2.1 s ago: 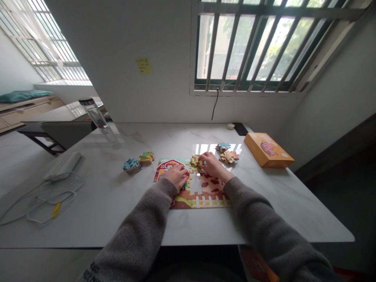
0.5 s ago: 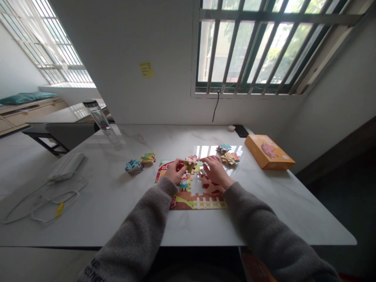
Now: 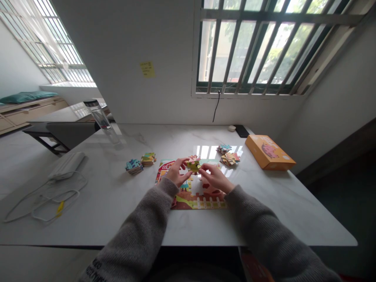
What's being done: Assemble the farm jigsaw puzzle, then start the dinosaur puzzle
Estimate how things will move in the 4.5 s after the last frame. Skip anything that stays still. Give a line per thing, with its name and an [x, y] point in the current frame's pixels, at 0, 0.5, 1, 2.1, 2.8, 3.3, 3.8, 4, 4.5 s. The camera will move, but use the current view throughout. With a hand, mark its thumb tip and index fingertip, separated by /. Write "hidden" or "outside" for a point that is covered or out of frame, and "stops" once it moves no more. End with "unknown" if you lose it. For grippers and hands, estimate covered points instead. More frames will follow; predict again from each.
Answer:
green jigsaw piece: [193, 167] [193, 167] [197, 171] [202, 169] stops
pink and green jigsaw piece: [193, 158] [193, 158] [193, 158] [193, 158] [193, 158] [193, 160] [191, 167] [194, 172] [195, 176]
left hand: [191, 171]/[190, 160] [189, 173]/[191, 162] [191, 178]/[193, 167] [197, 180]/[200, 173] [203, 182]/[204, 173] [191, 163]/[187, 160] [188, 171]/[188, 168] [190, 177]/[191, 175] [193, 183]/[192, 180]
right hand: [199, 170]/[201, 175] [213, 160]/[211, 161] [207, 171]/[204, 169] stops

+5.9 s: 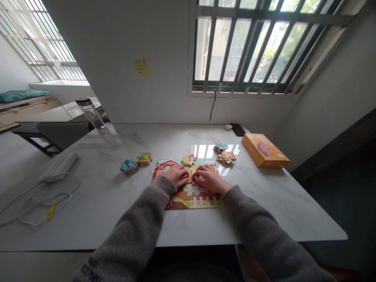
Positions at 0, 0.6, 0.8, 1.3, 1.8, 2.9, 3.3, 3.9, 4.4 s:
yellow-green jigsaw piece: [189, 159] [189, 159] [189, 159] [188, 159] [186, 165] [191, 178] [190, 186] stops
left hand: [188, 178]/[188, 177] [190, 180]/[188, 177] [185, 171]/[186, 168] [185, 165]/[188, 162] [184, 173]/[185, 168] [182, 177]/[184, 178] [183, 183]/[185, 183] [185, 188]/[186, 185] [179, 178]/[180, 179]
right hand: [195, 181]/[193, 179] [195, 179]/[193, 179] [196, 179]/[194, 179] [195, 178]/[194, 178] [195, 178]/[194, 179] [200, 186]/[195, 179] [199, 191]/[196, 188] [198, 193]/[196, 191] [198, 187]/[194, 185]

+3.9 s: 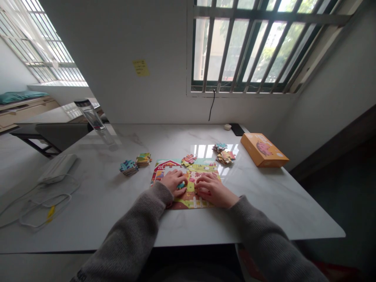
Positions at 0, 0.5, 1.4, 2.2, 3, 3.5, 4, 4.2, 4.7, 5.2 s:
red and green jigsaw piece: [189, 159] [189, 159] [188, 161] [182, 174] [182, 171] [180, 175] [180, 178] [180, 178] [176, 173] [169, 167]
left hand: [185, 188]/[186, 185] [179, 178]/[180, 179] [168, 175]/[170, 175] [180, 173]/[177, 174] [182, 179]/[181, 166] [178, 180]/[181, 168] [156, 174]/[160, 175] [156, 178]/[161, 180] [156, 177]/[161, 178] [159, 177]/[164, 172]
right hand: [198, 193]/[196, 191] [197, 187]/[193, 185] [191, 163]/[187, 159] [187, 179]/[181, 166] [190, 169]/[193, 171] [190, 179]/[185, 175] [189, 183]/[187, 179] [188, 184]/[186, 181] [181, 175]/[179, 172] [175, 173]/[172, 170]

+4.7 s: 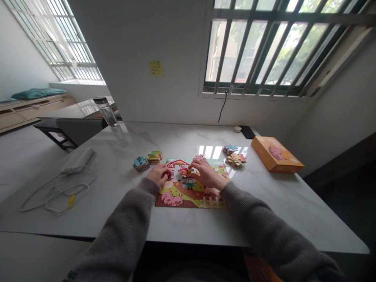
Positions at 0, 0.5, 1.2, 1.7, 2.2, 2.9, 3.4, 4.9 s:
red and green jigsaw piece: [186, 172] [179, 166] [178, 167] [179, 165] [192, 170] [187, 170] [187, 170] [192, 171]
left hand: [165, 175]/[170, 176] [169, 175]/[174, 171] [170, 175]/[174, 172] [170, 176]/[173, 173] [171, 176]/[173, 173] [171, 176]/[173, 174] [183, 173]/[184, 168] [186, 174]/[191, 173]
right hand: [191, 174]/[189, 171] [184, 172]/[181, 169] [185, 170]/[184, 165] [182, 171]/[183, 167] [196, 173]/[196, 169] [193, 172]/[192, 169] [201, 168]/[196, 167] [202, 178]/[194, 173]

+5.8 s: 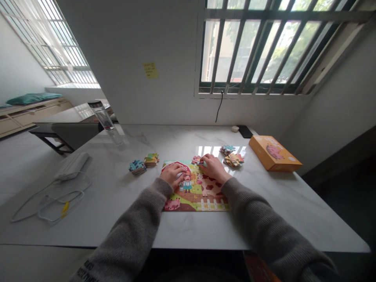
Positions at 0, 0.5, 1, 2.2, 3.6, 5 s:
red barn jigsaw piece with white and yellow details: [197, 160] [198, 161] [190, 173] [169, 170] [187, 169] [183, 177]
left hand: [184, 174]/[186, 173] [181, 171]/[183, 168] [186, 180]/[188, 168] [173, 174]/[173, 165] [188, 176]/[186, 166] [165, 175]/[170, 174]
right hand: [200, 165]/[201, 162] [199, 165]/[200, 161] [195, 179]/[194, 173] [199, 175]/[193, 167] [192, 172]/[196, 175] [190, 178]/[186, 174]

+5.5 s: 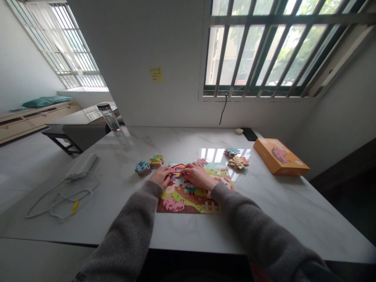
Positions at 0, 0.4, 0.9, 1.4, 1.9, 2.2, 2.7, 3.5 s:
dark red jigsaw piece: [201, 161] [201, 161] [201, 161] [201, 161] [201, 161] [202, 161] [202, 161] [189, 176]
left hand: [169, 176]/[175, 175] [170, 176]/[175, 174] [172, 177]/[176, 173] [172, 178]/[177, 175] [173, 178]/[176, 174] [175, 179]/[178, 176] [177, 178]/[181, 175] [187, 184]/[187, 172]
right hand: [184, 176]/[181, 173] [184, 175]/[181, 173] [184, 175]/[181, 173] [195, 166]/[193, 163] [200, 165]/[205, 161] [202, 163]/[205, 160] [203, 161]/[205, 160] [193, 175]/[195, 178]

